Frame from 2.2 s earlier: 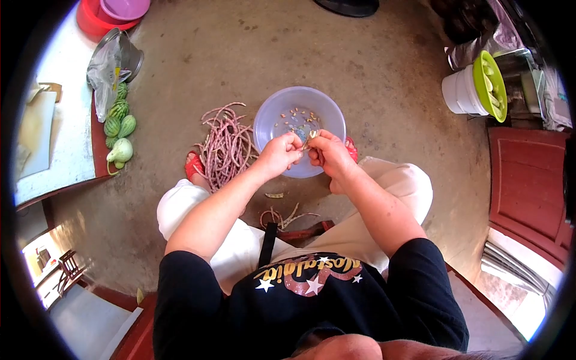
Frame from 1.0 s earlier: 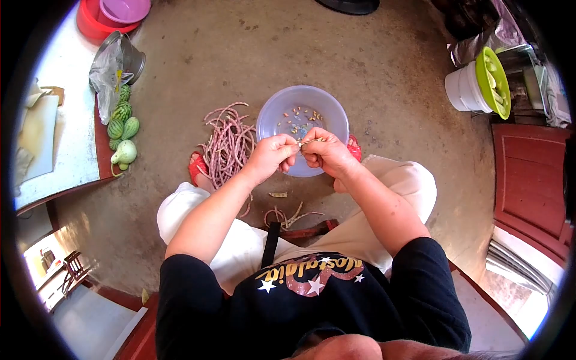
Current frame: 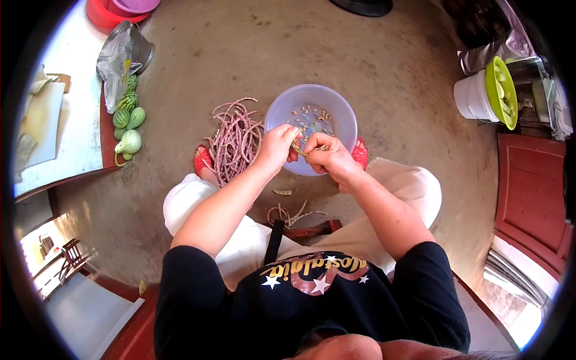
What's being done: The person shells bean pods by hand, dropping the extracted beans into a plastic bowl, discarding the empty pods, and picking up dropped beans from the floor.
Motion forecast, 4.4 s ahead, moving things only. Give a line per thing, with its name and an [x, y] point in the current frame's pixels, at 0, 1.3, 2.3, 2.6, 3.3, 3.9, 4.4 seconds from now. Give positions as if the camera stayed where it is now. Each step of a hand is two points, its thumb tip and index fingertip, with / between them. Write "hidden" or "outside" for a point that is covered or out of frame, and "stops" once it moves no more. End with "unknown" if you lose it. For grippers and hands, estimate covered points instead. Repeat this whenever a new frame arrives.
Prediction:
pale bean pod: [301, 150] [322, 145] [322, 141] [321, 143] [325, 146] [321, 144] [317, 142]
left hand: [295, 129]/[300, 138] [311, 132]/[309, 136] [314, 141]/[321, 135] [315, 143]/[322, 141] [319, 151]/[316, 146] [313, 146]/[313, 144] [315, 143]/[311, 140]
right hand: [309, 159]/[310, 153] [324, 146]/[320, 144] [324, 135]/[325, 138] [320, 137]/[321, 140] [332, 127]/[327, 135] [331, 129]/[326, 135] [327, 130]/[325, 134]

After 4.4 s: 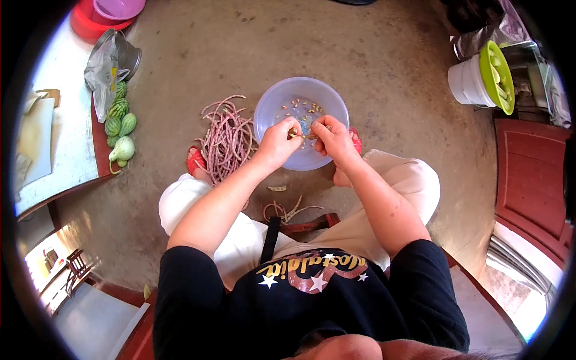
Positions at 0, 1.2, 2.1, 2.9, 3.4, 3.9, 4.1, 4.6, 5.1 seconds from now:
pale bean pod: [304, 137] [272, 210] hidden hidden hidden hidden hidden hidden hidden
pile of purple bean pods: [228, 137] [228, 137] [213, 139] [204, 133] stops
short purple bean pod: [247, 204] [247, 204] [247, 204] [247, 204] [242, 189] [252, 152] [272, 167] [255, 174] [272, 167]
left hand: [302, 138]/[298, 136] [252, 173]/[253, 172] [238, 170]/[236, 158] [223, 209]/[223, 209] [240, 194]/[242, 192] [248, 163]/[250, 158] [268, 175]/[266, 174] [257, 191]/[251, 189] [269, 187]/[263, 184]
right hand: [314, 124]/[313, 128] [284, 207]/[282, 208] [274, 203]/[276, 203] [272, 201]/[273, 201] [271, 199]/[271, 199] unknown

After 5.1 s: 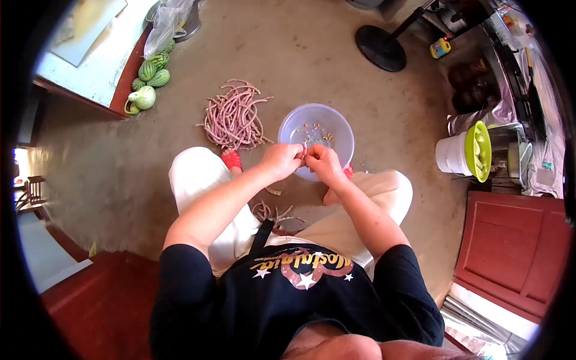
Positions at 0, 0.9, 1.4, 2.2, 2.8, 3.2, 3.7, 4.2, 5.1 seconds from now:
short purple bean pod: [304, 152] [329, 132] [329, 134] [332, 133] [333, 137] [331, 138] [331, 138] [330, 144] [331, 143]
left hand: [302, 161]/[297, 158] [327, 130]/[325, 129] [323, 122]/[324, 125] [328, 128]/[327, 127] [328, 140]/[330, 140] [329, 136]/[328, 137] [330, 138]/[328, 139] [328, 146]/[325, 145] [328, 144]/[329, 141]
right hand: [306, 156]/[306, 157] [330, 135]/[330, 137] [334, 139]/[336, 141] [332, 137]/[334, 138] [337, 138]/[337, 140] [332, 144]/[333, 143] [332, 144]/[333, 144] [329, 150]/[330, 151] [330, 150]/[331, 151]

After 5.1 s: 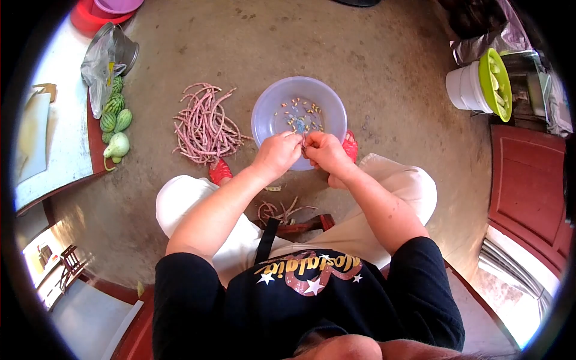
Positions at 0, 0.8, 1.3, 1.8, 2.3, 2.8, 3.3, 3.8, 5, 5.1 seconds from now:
short purple bean pod: [303, 141] [310, 132] [305, 130] [295, 143] [292, 150] [289, 146] [291, 149] [294, 152] hidden hidden
left hand: [298, 145]/[299, 139] [286, 133]/[290, 135] [287, 142]/[287, 141] [284, 137]/[280, 132] [291, 151]/[292, 147] [286, 147]/[287, 140] [287, 146]/[292, 147] [290, 149]/[294, 149] [240, 158]/[239, 158] [222, 150]/[218, 151]
right hand: [305, 150]/[306, 151] [313, 138]/[317, 138] [307, 136]/[309, 136] [299, 147]/[301, 149] [298, 153]/[298, 153] [297, 152]/[295, 150] [299, 153]/[291, 149] [301, 155]/[296, 153] [293, 179]/[294, 173] [289, 179]/[291, 174]

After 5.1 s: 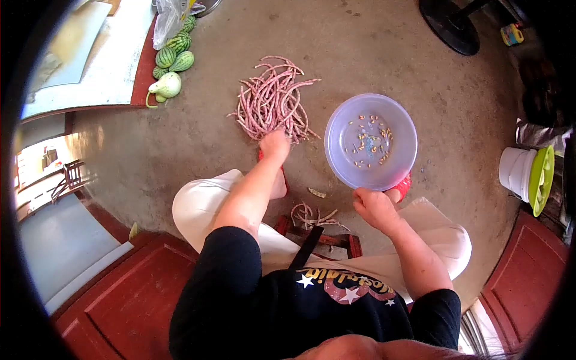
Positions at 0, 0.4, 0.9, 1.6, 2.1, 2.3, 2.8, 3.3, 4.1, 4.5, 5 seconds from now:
long purple bean pod: hidden hidden [290, 129] [356, 170] [364, 171] [371, 163] [379, 162] [381, 168] [395, 146] [394, 146] [348, 113]
left hand: [288, 138]/[282, 136] [289, 145]/[281, 138] [293, 142]/[294, 140] [348, 172]/[347, 167] [358, 173]/[355, 160] [364, 165]/[360, 158] [372, 164]/[369, 155] [378, 166]/[377, 163] [378, 117]/[381, 122] [358, 104]/[359, 108] [343, 91]/[345, 94]
right hand: [357, 203]/[360, 197] [351, 202]/[353, 196] [346, 205]/[349, 201] [359, 166]/[355, 165] [367, 162]/[364, 166] [369, 157]/[368, 159] [380, 165]/[379, 166] [386, 164]/[384, 169] [419, 165]/[419, 168] [427, 175]/[427, 177] [415, 180]/[415, 180]

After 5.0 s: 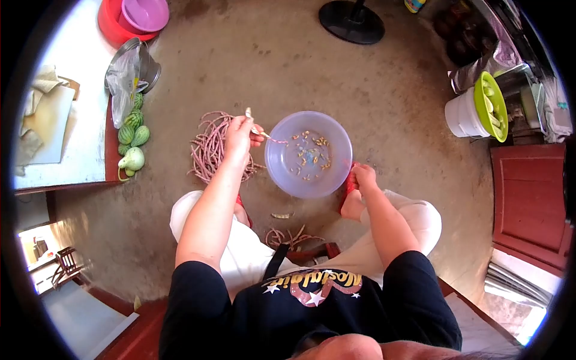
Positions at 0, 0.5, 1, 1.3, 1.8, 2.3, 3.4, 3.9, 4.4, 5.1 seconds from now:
long purple bean pod: [265, 134] [312, 134] [326, 144] [321, 143] [324, 134] [320, 135] [334, 126] [306, 220] stops
pink bean pod with pale tip: hidden hidden hidden hidden hidden hidden hidden hidden [199, 138] [260, 123]
left hand: [250, 119]/[253, 120] [294, 130]/[298, 133] [321, 135]/[324, 139] [313, 130]/[317, 132] [314, 124]/[319, 129] [309, 120]/[317, 126] [311, 153]/[320, 156] [248, 206]/[248, 203] [207, 138]/[208, 137] [236, 152]/[238, 149]
right hand: [354, 167]/[354, 167] [331, 136]/[331, 134] [325, 130]/[323, 132] [318, 126]/[317, 129] [322, 121]/[320, 126] [324, 120]/[322, 121] [341, 109]/[338, 112] [307, 226]/[301, 218] [293, 197]/[290, 191] [270, 137]/[269, 140]

